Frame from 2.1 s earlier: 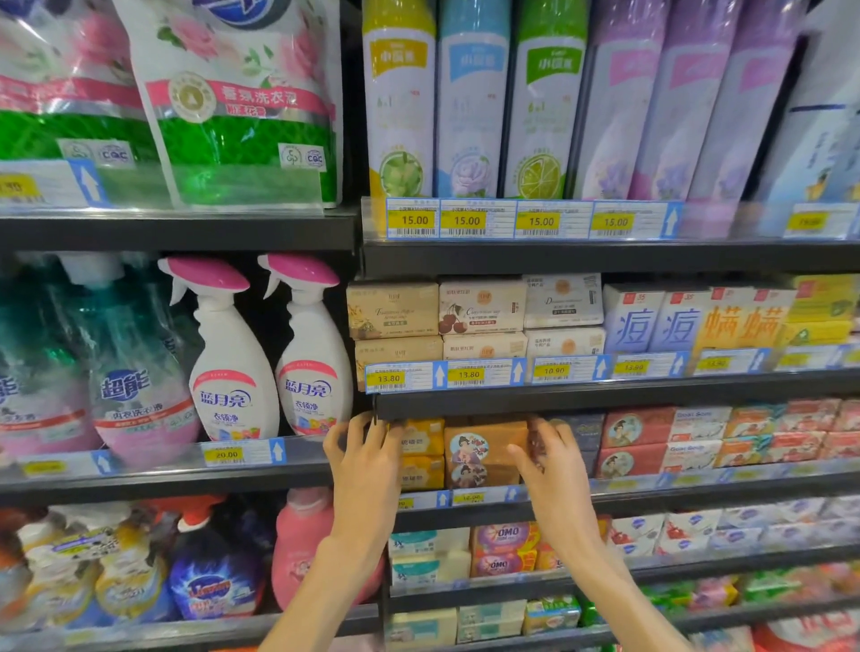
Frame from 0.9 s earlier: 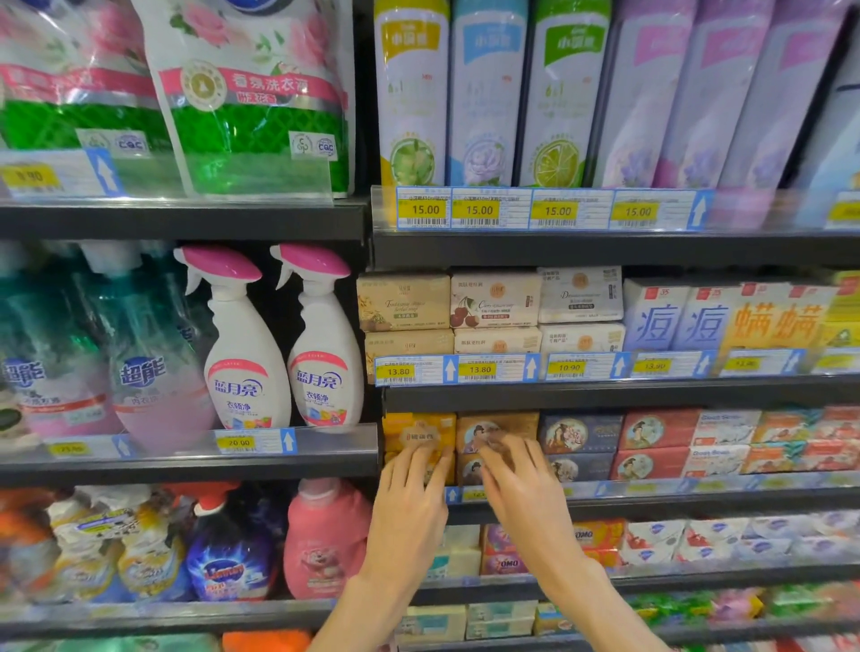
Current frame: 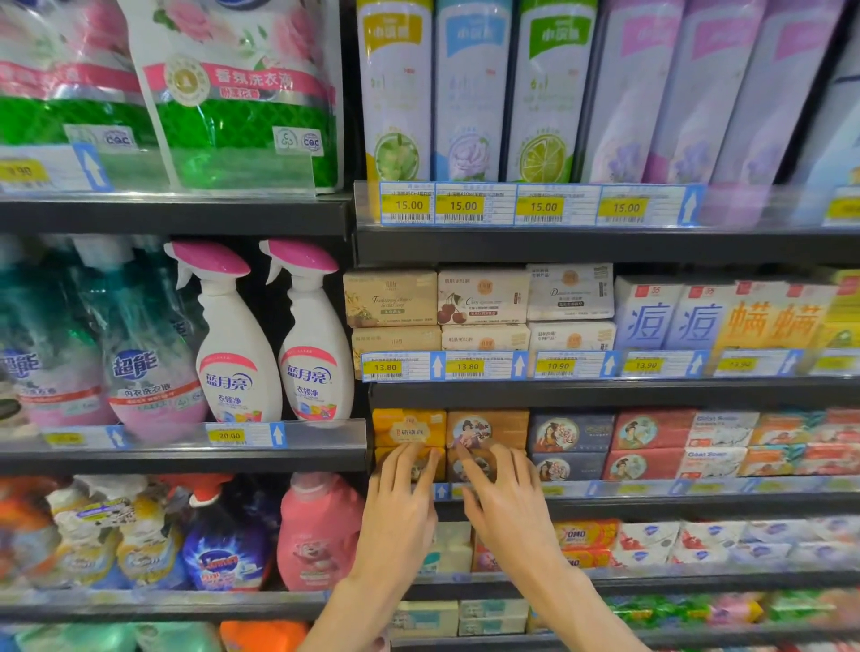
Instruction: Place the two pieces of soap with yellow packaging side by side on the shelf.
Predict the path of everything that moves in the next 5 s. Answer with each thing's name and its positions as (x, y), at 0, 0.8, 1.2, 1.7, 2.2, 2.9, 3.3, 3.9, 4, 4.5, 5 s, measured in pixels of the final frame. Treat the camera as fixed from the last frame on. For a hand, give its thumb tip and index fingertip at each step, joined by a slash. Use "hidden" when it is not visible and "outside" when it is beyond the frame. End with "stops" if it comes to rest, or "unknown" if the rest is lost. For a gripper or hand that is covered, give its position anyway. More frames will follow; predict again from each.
left hand: (423, 515)/(430, 462) (425, 512)/(433, 462) (423, 510)/(428, 459) (424, 513)/(427, 464) (437, 510)/(448, 467) (377, 447)/(379, 417) (383, 429)/(373, 410) (388, 430)/(372, 402) (392, 433)/(374, 404) (465, 433)/(453, 397) (462, 436)/(452, 404)
right hand: (471, 495)/(468, 452) (474, 497)/(477, 445) (468, 492)/(478, 439) (472, 506)/(484, 460) (479, 503)/(486, 462) (446, 443)/(450, 421) (442, 434)/(453, 410) (442, 427)/(452, 405) (447, 431)/(457, 401) (531, 429)/(544, 406) (531, 429)/(538, 403)

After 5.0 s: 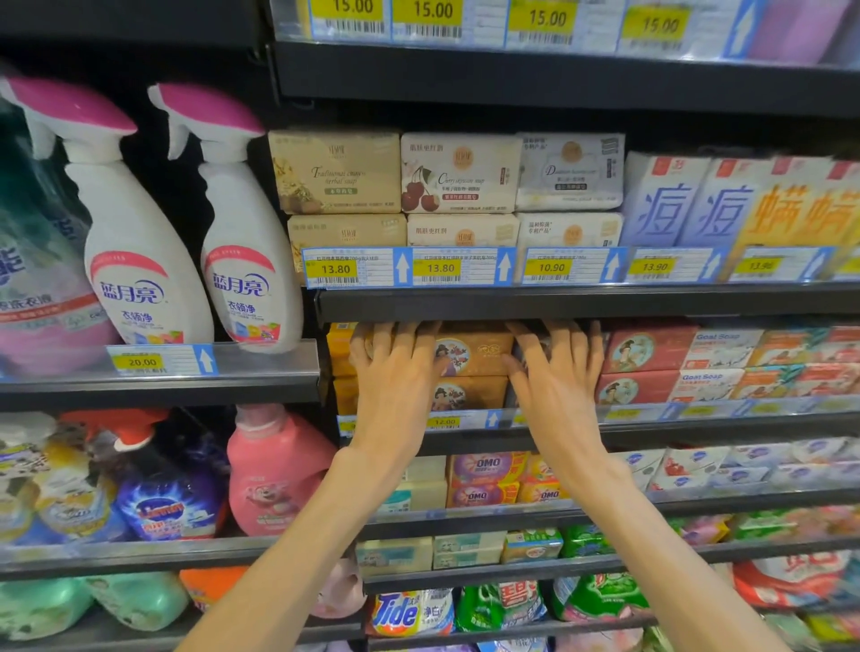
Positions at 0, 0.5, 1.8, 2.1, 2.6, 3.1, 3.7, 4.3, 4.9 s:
left hand: (436, 363)/(424, 326) (507, 417)/(514, 388) (565, 440)/(563, 399) (560, 414)/(556, 378) (529, 349)/(512, 322) (548, 357)/(537, 322) (612, 356)/(591, 328) (646, 366)/(640, 333) (769, 436)/(743, 395)
right hand: (516, 353)/(525, 322) (570, 405)/(576, 371) (649, 421)/(636, 394) (648, 398)/(637, 370) (605, 349)/(602, 316) (621, 344)/(623, 316) (688, 343)/(700, 325) (712, 364)/(722, 337) (781, 416)/(779, 388)

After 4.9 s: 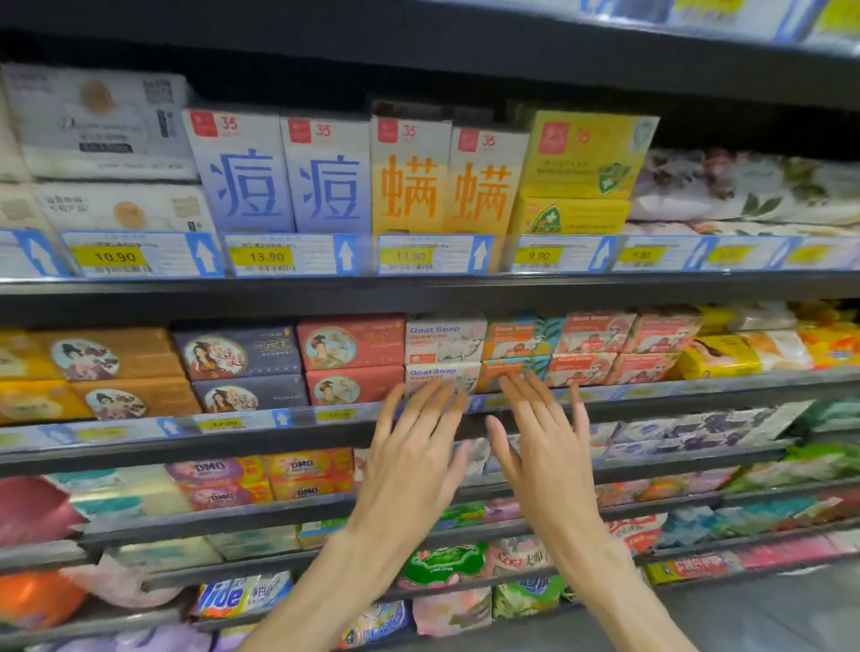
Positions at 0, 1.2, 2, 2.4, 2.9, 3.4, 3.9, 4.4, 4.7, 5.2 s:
left hand: (468, 438)/(460, 393) (430, 356)/(419, 322) (418, 343)/(411, 323) (511, 353)/(501, 323) (482, 350)/(491, 325) (518, 372)/(525, 340) (605, 418)/(602, 381) (610, 403)/(595, 378) (611, 400)/(600, 377) (565, 334)/(553, 316)
right hand: (495, 415)/(510, 382) (490, 354)/(500, 324) (478, 333)/(484, 311) (547, 349)/(565, 321) (560, 336)/(564, 322) (582, 364)/(587, 335) (655, 407)/(647, 385) (673, 395)/(659, 377) (683, 390)/(667, 376) (639, 325)/(639, 316)

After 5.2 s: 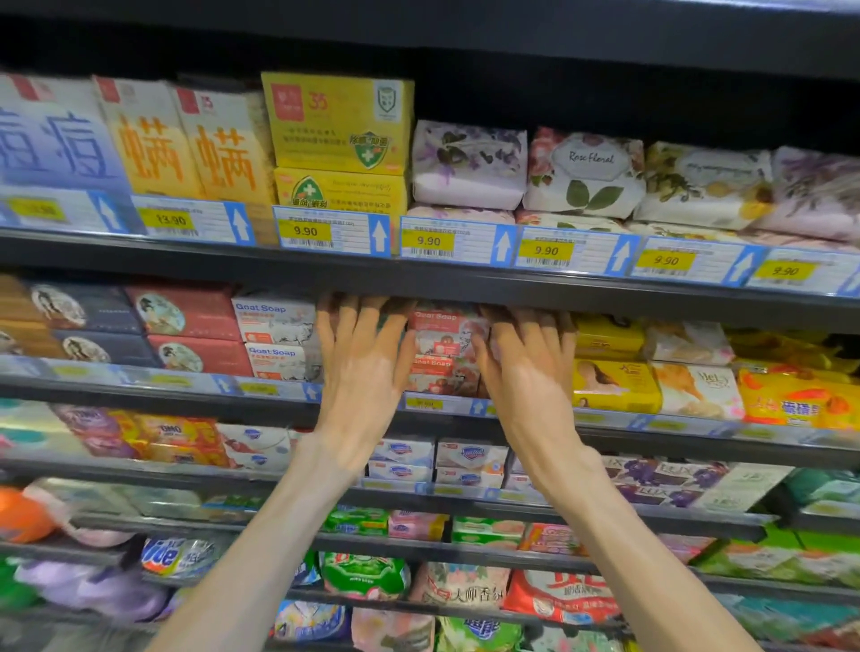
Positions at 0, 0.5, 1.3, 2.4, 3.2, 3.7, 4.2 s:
left hand: (403, 330)/(399, 310) (404, 328)/(401, 315) (509, 340)/(496, 322) (502, 335)/(456, 305) (484, 351)/(463, 318) (464, 413)/(465, 369) (453, 430)/(449, 383)
right hand: (489, 330)/(501, 322) (495, 332)/(492, 313) (578, 354)/(593, 345) (539, 340)/(567, 351) (542, 350)/(570, 366) (537, 391)/(549, 357) (506, 432)/(515, 393)

